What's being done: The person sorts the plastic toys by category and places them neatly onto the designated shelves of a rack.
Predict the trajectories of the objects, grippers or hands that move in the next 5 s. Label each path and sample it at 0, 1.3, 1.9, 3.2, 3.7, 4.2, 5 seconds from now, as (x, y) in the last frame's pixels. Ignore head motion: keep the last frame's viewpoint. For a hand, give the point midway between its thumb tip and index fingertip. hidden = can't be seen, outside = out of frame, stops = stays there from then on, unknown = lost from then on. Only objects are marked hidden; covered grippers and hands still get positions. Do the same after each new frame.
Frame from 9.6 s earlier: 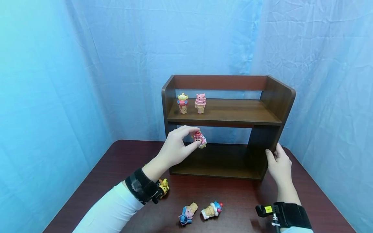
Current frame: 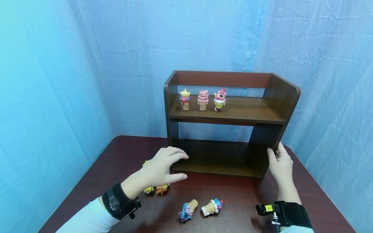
left hand: (189, 167) (189, 195) (190, 206) (189, 213) (191, 213) stops

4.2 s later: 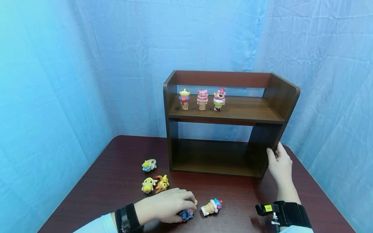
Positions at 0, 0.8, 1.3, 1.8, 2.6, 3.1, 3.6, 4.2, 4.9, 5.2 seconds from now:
blue Stitch ice cream cone toy: (188, 211) (189, 212) (190, 209) (191, 206) (193, 194) (194, 187) (196, 181) (203, 172) (212, 157) (214, 150)
left hand: (191, 213) (193, 213) (193, 210) (194, 208) (196, 194) (197, 186) (199, 180) (205, 171) (213, 155) (216, 148)

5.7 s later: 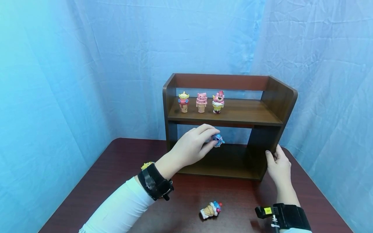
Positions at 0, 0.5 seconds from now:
blue Stitch ice cream cone toy: (217, 140) (219, 128)
left hand: (219, 138) (221, 126)

